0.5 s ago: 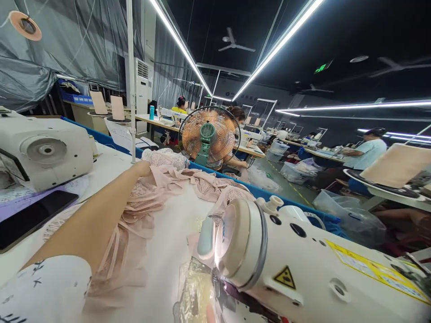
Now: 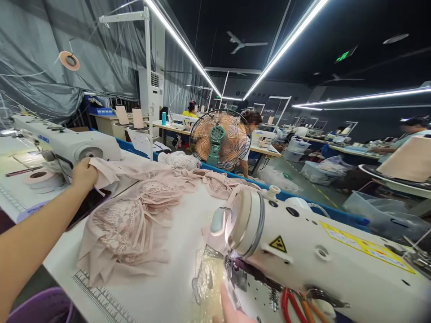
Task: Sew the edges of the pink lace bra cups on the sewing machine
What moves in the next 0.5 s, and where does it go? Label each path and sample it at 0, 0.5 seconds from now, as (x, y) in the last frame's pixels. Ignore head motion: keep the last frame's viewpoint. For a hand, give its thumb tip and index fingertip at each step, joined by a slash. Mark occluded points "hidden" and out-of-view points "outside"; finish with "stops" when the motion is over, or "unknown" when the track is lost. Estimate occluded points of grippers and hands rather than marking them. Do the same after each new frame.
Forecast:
pink lace bra cup bundle: (116, 170) (78, 204)
left hand: (97, 164)/(100, 163) (114, 230)/(119, 218)

